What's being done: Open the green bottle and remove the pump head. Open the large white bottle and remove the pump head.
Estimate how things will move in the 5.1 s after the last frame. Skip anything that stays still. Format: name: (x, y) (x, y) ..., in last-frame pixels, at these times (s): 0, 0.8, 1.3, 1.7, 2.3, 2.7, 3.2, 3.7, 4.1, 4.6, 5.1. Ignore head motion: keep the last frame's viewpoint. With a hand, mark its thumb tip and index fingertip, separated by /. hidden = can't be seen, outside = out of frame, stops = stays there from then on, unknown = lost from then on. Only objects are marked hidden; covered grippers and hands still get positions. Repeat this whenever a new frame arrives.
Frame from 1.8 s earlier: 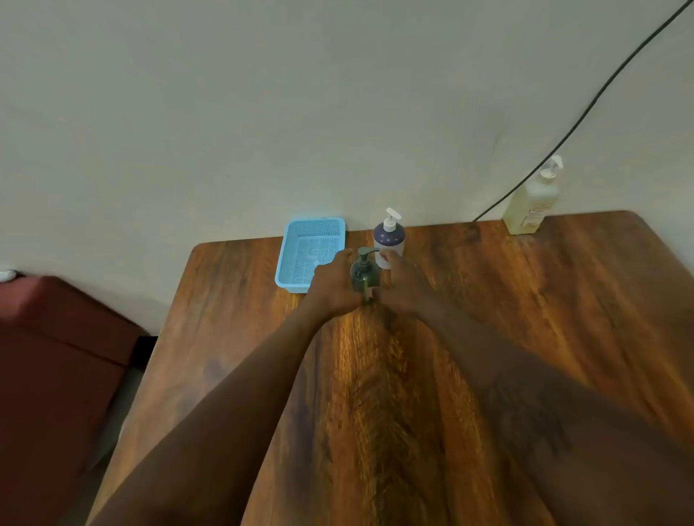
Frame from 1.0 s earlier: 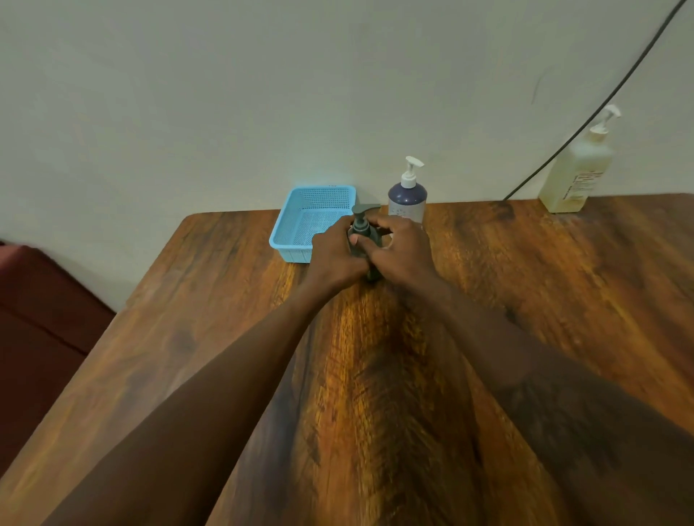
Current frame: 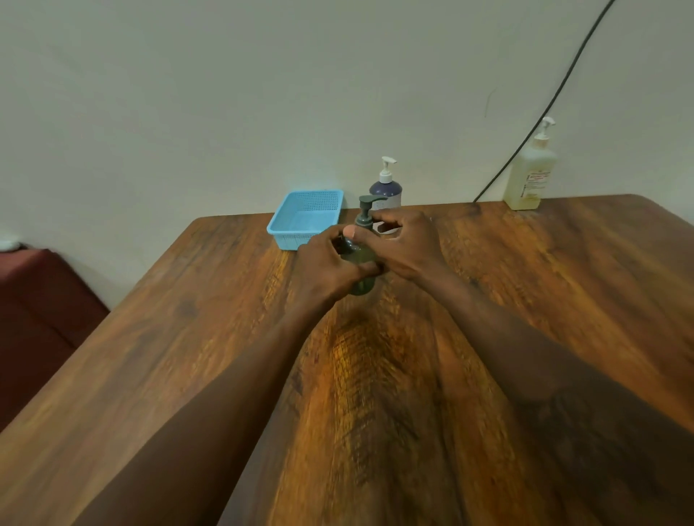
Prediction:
green bottle: (360, 260) (383, 286) (365, 293) (359, 297) (327, 307) (315, 301) stops
dark pump head with yellow tube: (365, 213) (389, 225) (376, 224) (376, 235) (385, 212) (394, 228) (377, 287) (369, 310) (367, 315) (383, 327) (383, 327)
left hand: (387, 262)/(360, 227) (412, 289)/(375, 245) (393, 296)/(361, 246) (391, 304)/(356, 253) (342, 313)/(320, 271) (333, 307)/(302, 272) (338, 310)/(304, 270) (337, 315)/(298, 267) (335, 309)/(292, 262) (404, 254)/(369, 200) (513, 191)/(478, 148)
right hand: (352, 225)/(361, 215) (371, 241)/(382, 225) (359, 249)/(375, 224) (348, 258)/(378, 219) (377, 227)/(406, 181) (389, 234)/(399, 215) (370, 296)/(379, 286) (363, 315)/(376, 312) (358, 316)/(374, 305) (395, 249)/(426, 219) (504, 195)/(538, 170)

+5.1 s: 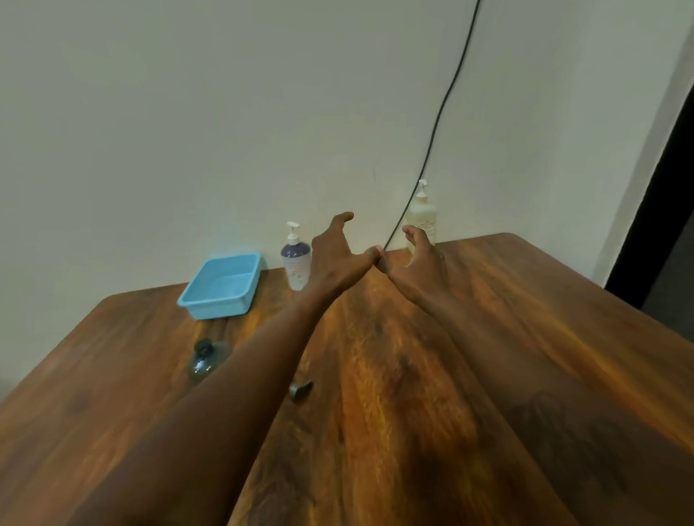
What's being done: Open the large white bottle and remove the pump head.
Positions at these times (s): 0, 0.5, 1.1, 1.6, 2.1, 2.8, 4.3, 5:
large white bottle: (421, 222) (421, 222) (422, 227) (426, 245) (386, 259) (294, 316) (283, 379) (281, 371)
white pump head: (422, 191) (422, 191) (422, 191) (422, 191) (422, 191) (422, 191) (308, 254) (304, 256)
left hand: (385, 246)/(355, 213) (421, 234)/(403, 210) (430, 239)/(414, 218) (418, 240)/(417, 226) (371, 233)/(381, 237) (283, 278)/(286, 257) (281, 348)/(283, 327) (282, 347)/(278, 321)
right hand: (378, 250)/(406, 226) (426, 238)/(441, 216) (433, 234)/(426, 220) (428, 232)/(434, 226) (389, 229)/(396, 229) (294, 276)/(306, 268) (255, 311)/(275, 308) (257, 308)/(283, 301)

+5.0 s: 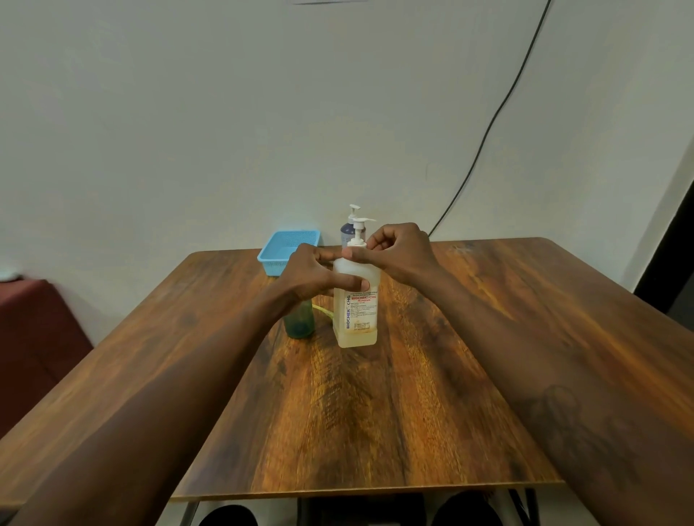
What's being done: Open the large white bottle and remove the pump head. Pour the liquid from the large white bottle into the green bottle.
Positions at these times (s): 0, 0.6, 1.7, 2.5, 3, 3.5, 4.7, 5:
large white bottle: (357, 299) (360, 306) (353, 312) stops
white pump head: (359, 235) (362, 241) (361, 225) (419, 196) (400, 259) (399, 312) hidden hidden
left hand: (361, 281)/(356, 265) (365, 291)/(358, 273) (358, 304)/(349, 282) (359, 306)/(348, 282) (362, 305)/(352, 277) (359, 312)/(350, 284) (310, 306)/(286, 271) (313, 320)/(286, 284)
right hand: (351, 248)/(365, 248) (354, 254)/(360, 240) (357, 242)/(368, 213) (416, 199)/(431, 182) (398, 261)/(409, 259) (393, 309)/(405, 310) (341, 318)/(355, 281) (335, 326)/(349, 288)

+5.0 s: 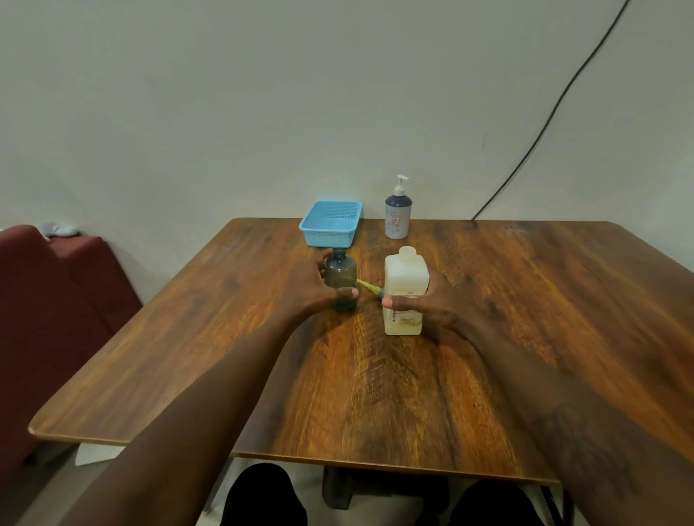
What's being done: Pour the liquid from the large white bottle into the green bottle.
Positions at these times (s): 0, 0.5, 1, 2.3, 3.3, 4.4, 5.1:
green bottle: (340, 280) (328, 286) (321, 295) (352, 281) (357, 282) stops
large white bottle: (404, 293) (396, 293) (387, 274) (399, 251) (403, 245) stops
left hand: (359, 293)/(332, 255) (343, 292)/(318, 258) (340, 296)/(317, 258) (371, 286)/(348, 244) (376, 289)/(352, 244) (374, 291)/(353, 249) (374, 295)/(354, 252)
right hand: (386, 301)/(400, 263) (373, 296)/(399, 260) (365, 288)/(392, 236) (390, 269)/(401, 225) (397, 266)/(403, 220) stops

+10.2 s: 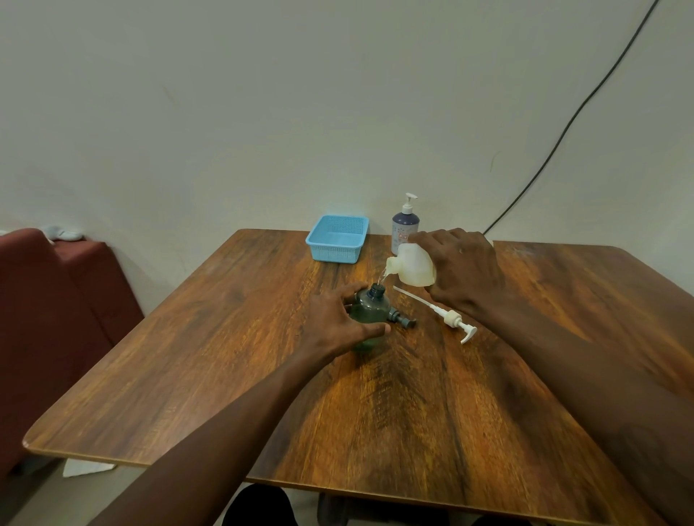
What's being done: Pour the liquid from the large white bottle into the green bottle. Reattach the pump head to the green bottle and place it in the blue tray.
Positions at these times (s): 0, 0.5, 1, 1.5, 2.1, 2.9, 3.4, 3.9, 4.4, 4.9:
green bottle: (370, 317) (371, 318) (371, 317) (372, 318) (372, 319) (373, 319) (371, 320) (374, 323) (376, 325) (347, 321)
dark pump head with yellow tube: (397, 317) (397, 317) (397, 317) (397, 317) (397, 317) (397, 317) (397, 317) (397, 317) (397, 317) (373, 303)
large white bottle: (419, 266) (418, 266) (419, 266) (420, 266) (421, 267) (421, 269) (423, 277) (436, 308) (439, 309) (442, 305)
left hand: (387, 324)/(366, 280) (388, 325)/(369, 281) (388, 324)/(369, 281) (389, 325)/(370, 281) (391, 326)/(369, 282) (391, 326)/(370, 281) (392, 328)/(373, 284) (393, 332)/(373, 288) (396, 334)/(373, 289) (367, 330)/(344, 286)
right hand: (419, 290)/(420, 241) (416, 291)/(418, 242) (417, 291)/(419, 243) (419, 290)/(420, 242) (421, 291)/(419, 242) (424, 294)/(419, 244) (404, 299)/(430, 252) (414, 308)/(448, 270) (417, 305)/(451, 264) (371, 295)/(368, 271)

